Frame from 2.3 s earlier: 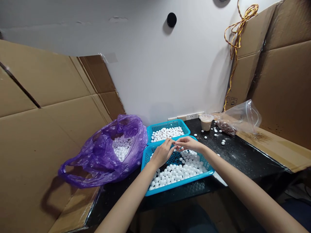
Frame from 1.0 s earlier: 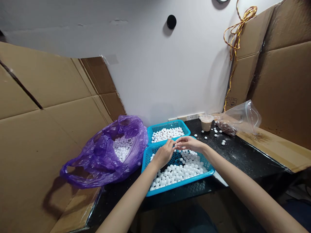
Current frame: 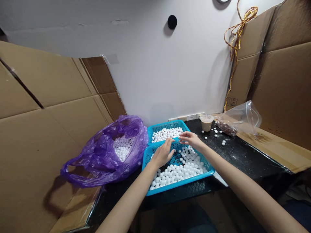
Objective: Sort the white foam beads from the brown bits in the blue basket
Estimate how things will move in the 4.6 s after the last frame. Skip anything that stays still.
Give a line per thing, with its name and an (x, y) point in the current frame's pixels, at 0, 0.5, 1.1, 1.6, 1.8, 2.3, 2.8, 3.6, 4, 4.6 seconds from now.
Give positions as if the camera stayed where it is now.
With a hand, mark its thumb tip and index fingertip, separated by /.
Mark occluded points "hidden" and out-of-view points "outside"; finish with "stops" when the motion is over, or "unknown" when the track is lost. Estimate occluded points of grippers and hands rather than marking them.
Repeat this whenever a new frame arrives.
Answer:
left hand: (174, 149)/(176, 142) (173, 151)/(176, 146) (171, 155)/(173, 151) (171, 154)/(174, 153) (170, 155)/(173, 154) (173, 155)/(174, 155) (175, 156)/(174, 156) stops
right hand: (180, 138)/(181, 136) (182, 133)/(180, 132) (177, 146)/(177, 147) (177, 148)/(177, 149) (178, 148)/(177, 149) (178, 148)/(177, 150) (180, 152)/(180, 154) (183, 161)/(183, 160) (184, 162)/(183, 162) (183, 162)/(181, 161)

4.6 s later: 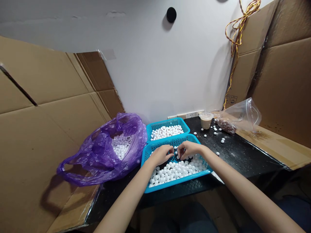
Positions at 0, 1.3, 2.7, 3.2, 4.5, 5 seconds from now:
white foam bead: (178, 157) (175, 145) (175, 145) (176, 146) (167, 138) (160, 137)
left hand: (174, 154)/(173, 155) (174, 149)/(174, 150) (175, 150)/(177, 146) (176, 150)/(178, 149) (166, 141)/(167, 139) (161, 139)/(161, 137)
right hand: (182, 160)/(180, 159) (175, 145)/(176, 145) (175, 146)/(173, 144) (176, 148)/(174, 145) (174, 143)/(176, 142) (175, 145)/(176, 146)

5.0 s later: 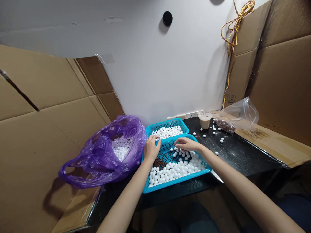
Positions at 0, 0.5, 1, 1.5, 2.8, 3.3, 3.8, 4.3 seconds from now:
white foam bead: hidden hidden (177, 150) (178, 150) (176, 149) (175, 147) (173, 146) (171, 148)
left hand: (160, 140)/(160, 138) (170, 151)/(171, 151) (171, 154)/(170, 155) (171, 153)/(171, 153) (164, 141)/(164, 141) (171, 146)/(170, 146) (175, 150)/(170, 149) (176, 151)/(169, 152)
right hand: (174, 146)/(175, 146) (176, 149)/(176, 151) (176, 155)/(173, 154) (178, 155)/(175, 153) (177, 151)/(177, 149) (174, 148)/(176, 147) (173, 146)/(173, 146) (173, 148)/(171, 149)

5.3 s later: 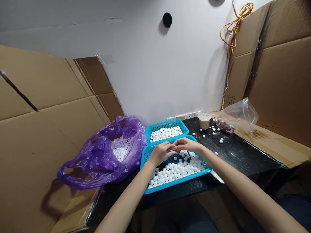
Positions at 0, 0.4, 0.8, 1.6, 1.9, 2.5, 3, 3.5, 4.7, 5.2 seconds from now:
white foam bead: (174, 147) (174, 147) (174, 147) (174, 145) (174, 146) (173, 145) (159, 139) hidden hidden hidden
left hand: (176, 153)/(175, 149) (176, 151)/(175, 149) (175, 150)/(175, 149) (175, 149)/(176, 147) (175, 149)/(175, 147) (172, 148)/(174, 145) (159, 140)/(160, 137) (161, 142)/(164, 136) (172, 155)/(173, 155) (173, 156)/(173, 154)
right hand: (174, 148)/(174, 149) (174, 147)/(174, 149) (174, 148)/(174, 148) (175, 146)/(173, 148) (174, 146)/(174, 147) (174, 145)/(173, 145) (174, 144)/(174, 145) (176, 148)/(175, 148) (177, 160)/(178, 159) (177, 154)/(176, 152)

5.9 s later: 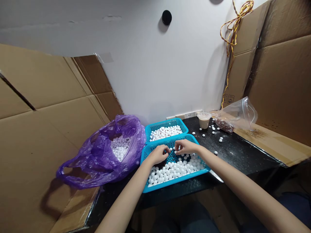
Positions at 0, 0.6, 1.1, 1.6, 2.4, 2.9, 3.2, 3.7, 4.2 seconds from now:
white foam bead: (175, 152) (176, 152) (176, 152) (175, 147) (175, 148) (174, 146) stops
left hand: (167, 154)/(170, 153) (169, 157)/(172, 157) (172, 156)/(171, 157) (173, 150)/(173, 151) stops
right hand: (177, 154)/(177, 151) (177, 154)/(176, 151) (177, 154)/(177, 151) (174, 147)/(174, 147) (179, 149)/(177, 150) (174, 146)/(175, 146) stops

